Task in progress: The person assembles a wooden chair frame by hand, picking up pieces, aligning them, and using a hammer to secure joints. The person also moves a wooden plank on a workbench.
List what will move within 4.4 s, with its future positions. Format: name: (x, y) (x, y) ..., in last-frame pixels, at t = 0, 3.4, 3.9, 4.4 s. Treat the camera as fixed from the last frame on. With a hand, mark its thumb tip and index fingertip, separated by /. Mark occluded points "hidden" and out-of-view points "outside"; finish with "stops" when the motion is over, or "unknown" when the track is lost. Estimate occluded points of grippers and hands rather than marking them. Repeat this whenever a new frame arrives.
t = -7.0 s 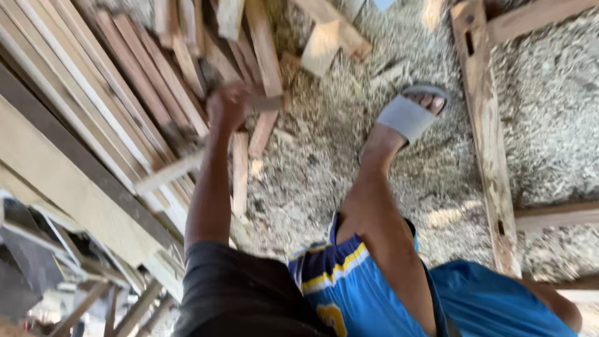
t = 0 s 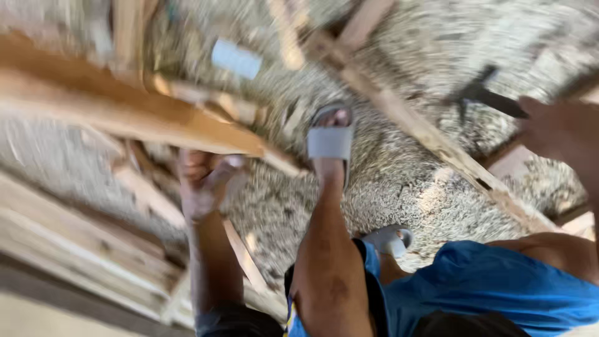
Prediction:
claw hammer with black handle: (491, 98) outside hidden hidden
brown wooden batten: hidden hidden (188, 141) (203, 144)
orange-tan wooden batten: (126, 105) hidden (253, 146) (253, 146)
right hand: (521, 125)/(519, 103) outside unknown

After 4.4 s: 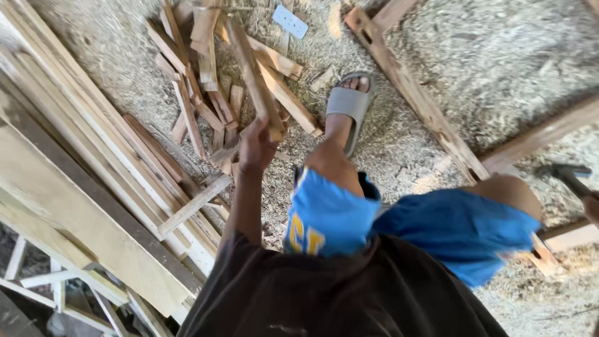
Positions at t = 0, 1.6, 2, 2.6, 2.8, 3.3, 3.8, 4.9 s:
claw hammer with black handle: hidden hidden hidden (580, 210) (572, 216) outside outside hidden
short pale wooden plank: (267, 56) (267, 56) (273, 58) (332, 53) (375, 35) (561, 234) outside outside
brown wooden batten: (255, 77) (235, 91) (232, 99) stops
left hand: (264, 114)/(275, 102) (256, 106)/(246, 105) (293, 68)/(280, 69) (356, 116)/(349, 107) (382, 117)/(379, 97) (454, 227)/(459, 189) (523, 262)/(478, 208) outside

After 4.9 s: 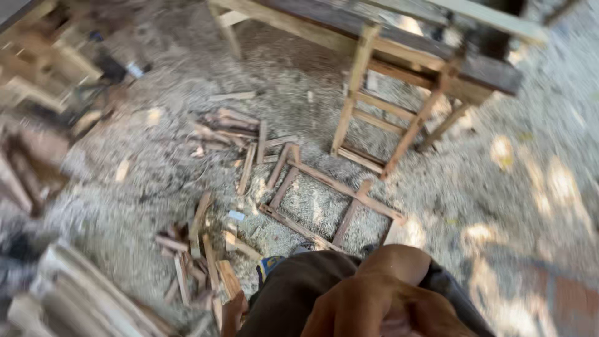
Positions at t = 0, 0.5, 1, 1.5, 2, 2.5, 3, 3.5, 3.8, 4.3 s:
short pale wooden plank: (230, 283) outside (189, 326) (167, 316) (120, 239) (72, 152) outside outside outside outside
left hand: (241, 280)/(245, 290) outside (205, 320)/(212, 324) (193, 322)/(192, 320) (141, 247)/(142, 251) (67, 173)/(67, 176) outside outside outside (4, 4)/outside

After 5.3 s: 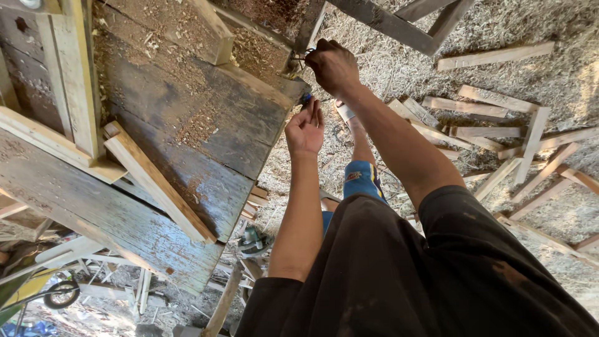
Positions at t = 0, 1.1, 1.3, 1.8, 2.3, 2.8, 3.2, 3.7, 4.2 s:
short pale wooden plank: (159, 184) (159, 184) (147, 170) (137, 212) (96, 165) (87, 160) (125, 196) (103, 185) (94, 170)
left hand: (304, 112)/(311, 100) (270, 209)/(262, 196) (196, 201)/(147, 208) (141, 239)/(129, 233) (101, 198)/(78, 192) (92, 195)/(68, 187) (96, 222)/(72, 218) (122, 221)/(116, 211) (96, 192)/(67, 184)
right hand: (303, 60)/(302, 62) (343, 57)/(352, 36) (341, 128)/(341, 131) (142, 233)/(112, 231) (100, 177)/(87, 178) (87, 173)/(75, 171) (125, 201)/(114, 193) (111, 228)/(93, 222) (108, 174)/(78, 169)

